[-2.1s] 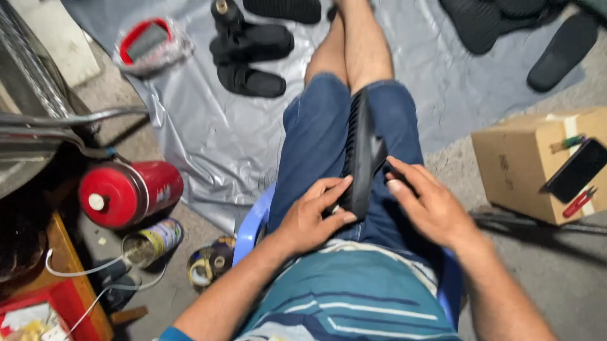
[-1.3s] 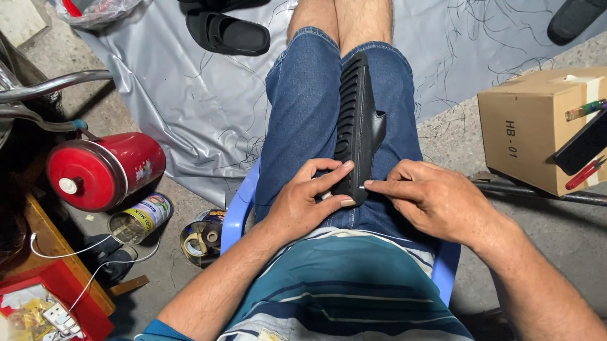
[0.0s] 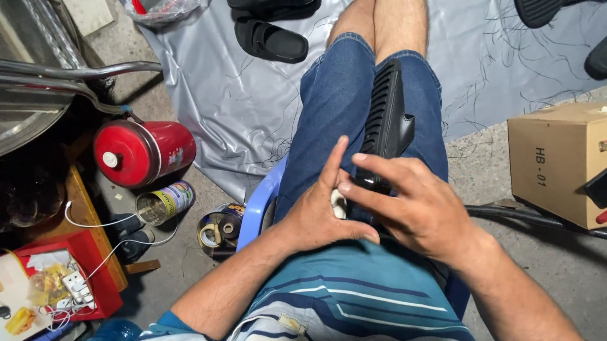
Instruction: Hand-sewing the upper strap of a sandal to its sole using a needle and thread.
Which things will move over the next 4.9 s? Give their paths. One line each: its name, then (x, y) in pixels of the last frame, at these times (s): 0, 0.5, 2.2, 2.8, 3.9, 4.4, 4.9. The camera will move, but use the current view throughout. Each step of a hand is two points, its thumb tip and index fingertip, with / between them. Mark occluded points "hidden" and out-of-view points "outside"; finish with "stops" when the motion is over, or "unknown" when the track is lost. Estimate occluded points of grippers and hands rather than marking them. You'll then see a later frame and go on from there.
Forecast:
black slide sandal: (387, 123) (373, 131) (384, 137) (384, 137) (387, 129) (384, 141) (384, 141)
sewing awl needle: (365, 182) (370, 188) hidden (424, 196) outside outside (409, 32)
left hand: (372, 239)/(339, 140) (352, 203)/(356, 195) (327, 187)/(344, 154) (4, 180)/outside (386, 195)/(368, 138) (348, 203)/(355, 190) (270, 229)/(277, 226)
right hand: (366, 215)/(348, 187) (389, 195)/(384, 188) unknown

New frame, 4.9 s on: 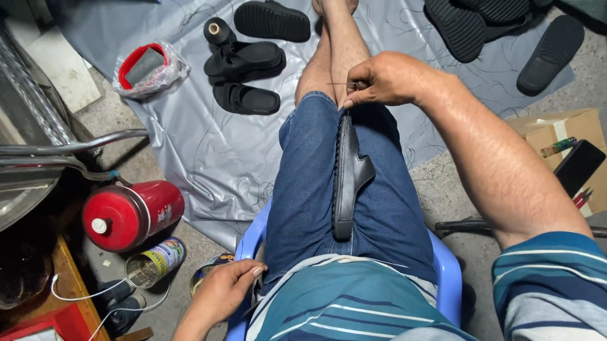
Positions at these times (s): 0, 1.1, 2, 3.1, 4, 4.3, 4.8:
black slide sandal: (349, 176) (351, 170) (354, 164) (356, 166) (357, 164) (357, 162) (353, 169)
sewing awl needle: (353, 84) (440, 138) (398, 225) (362, 222) (367, 221) (366, 219) (362, 221)
left hand: (258, 270)/(265, 266) (338, 232)/(337, 196) (345, 231)/(343, 189) (346, 237)/(345, 195) (352, 237)/(350, 191) (356, 236)/(352, 190) (305, 248)/(309, 243)
right hand: (346, 108)/(363, 97) (437, 140)/(437, 136) (408, 236)/(381, 217) (387, 227)/(357, 216) (375, 224)/(361, 218) (368, 222)/(360, 216) (370, 228)/(363, 223)

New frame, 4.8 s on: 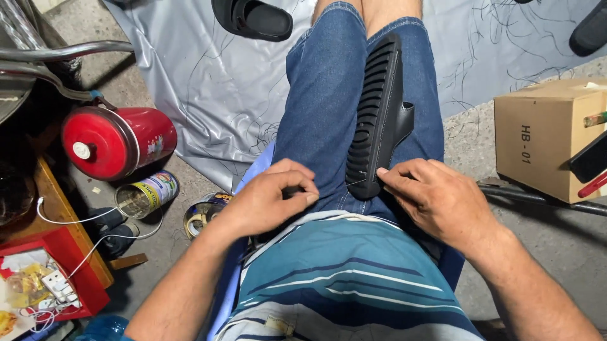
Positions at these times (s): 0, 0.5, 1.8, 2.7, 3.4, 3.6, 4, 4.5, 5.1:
sewing awl needle: (382, 178) (379, 177) (388, 186) (406, 175) (398, 168) (397, 169) (395, 165) (405, 177) (383, 174)
left hand: (315, 201)/(319, 196) (356, 184)/(367, 158) (361, 189)/(365, 183) (353, 194)/(362, 192) (338, 190)/(347, 179) (341, 237)/(351, 241) (350, 189)/(355, 172) (251, 143)/(253, 157) (357, 190)/(364, 146)
right hand: (391, 187)/(383, 181) (389, 190)/(377, 178) (385, 191)/(383, 191) (408, 185)/(405, 161) (380, 162)/(376, 155) (378, 160)/(375, 154) (377, 159)/(373, 155) (408, 200)/(391, 169) (406, 182)/(374, 167)

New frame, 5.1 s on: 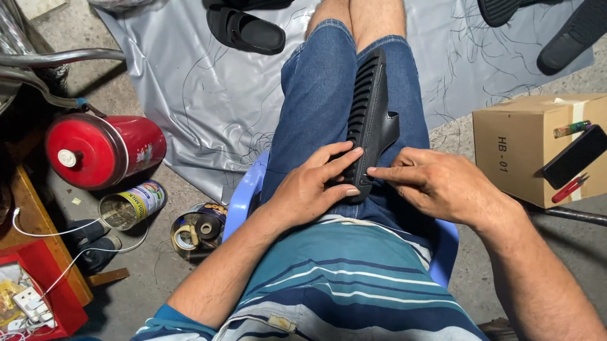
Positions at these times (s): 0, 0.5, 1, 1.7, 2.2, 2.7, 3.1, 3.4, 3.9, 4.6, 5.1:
black slide sandal: (371, 125) (372, 123) (370, 118) (370, 120) (374, 127) (371, 126) (375, 123) (377, 127) (375, 132) (377, 149) (371, 147)
sewing awl needle: (377, 178) (376, 181) (376, 174) (377, 180) (377, 183) (427, 167) (409, 175) (404, 169) (398, 181) (387, 198) (398, 216)
left hand: (353, 193)/(360, 151) (357, 192)/(364, 154) (362, 189)/(366, 145) (355, 191)/(364, 185) (339, 188)/(374, 166) (352, 186)/(368, 168) (376, 185)/(381, 176) (361, 186)/(364, 180) (349, 199)/(359, 189) (336, 263)/(351, 242) (307, 208)/(323, 190)
right hand: (400, 185)/(369, 171) (391, 195)/(369, 172) (376, 177)/(371, 167) (384, 187)/(373, 177) (387, 196)/(373, 179) (447, 187)/(417, 158) (434, 195)/(405, 162) (390, 179)/(388, 183) (589, 116)/(597, 101) (380, 195)/(375, 188) (393, 222)/(384, 204)

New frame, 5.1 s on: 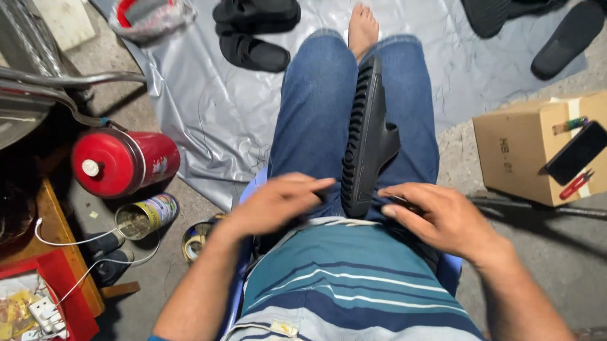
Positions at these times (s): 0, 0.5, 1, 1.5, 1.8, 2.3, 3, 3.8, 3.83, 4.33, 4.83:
black slide sandal: (368, 136) (369, 134) (369, 133) (370, 133) (369, 130) (371, 124) (374, 130) (374, 135) stops
sewing awl needle: (396, 200) (377, 191) (376, 189) (375, 189) (374, 190) (371, 182) (378, 189) (373, 186) (373, 186) (379, 190) (419, 185)
left hand: (311, 194)/(325, 179) (357, 212)/(352, 188) (358, 210)/(349, 192) (358, 209)/(350, 191) (357, 207)/(357, 193) (361, 204)/(361, 188) (353, 203)/(362, 202) (339, 190)/(346, 167) (339, 189)/(345, 168) (345, 201)/(372, 177) (370, 202)/(375, 171)
right hand: (392, 206)/(383, 190) (401, 204)/(373, 186) (400, 203)/(372, 183) (400, 204)/(371, 184) (395, 209)/(372, 183) (385, 191)/(375, 181) (396, 203)/(376, 182) (391, 202)/(376, 182) (391, 201)/(376, 182) (396, 205)/(377, 188) (443, 212)/(413, 176)

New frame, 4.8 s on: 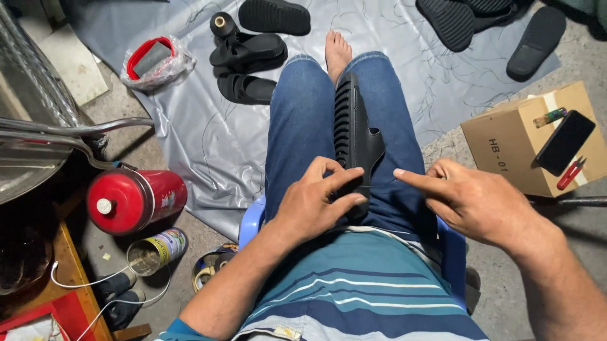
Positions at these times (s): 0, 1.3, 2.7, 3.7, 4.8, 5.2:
sewing awl needle: (404, 181) hidden (369, 189) (366, 184) (367, 193) (367, 193)
left hand: (359, 201)/(361, 171) (340, 208)/(343, 189) (291, 182)/(290, 163) (351, 200)/(349, 160) (356, 208)/(348, 165) (354, 207)/(348, 167)

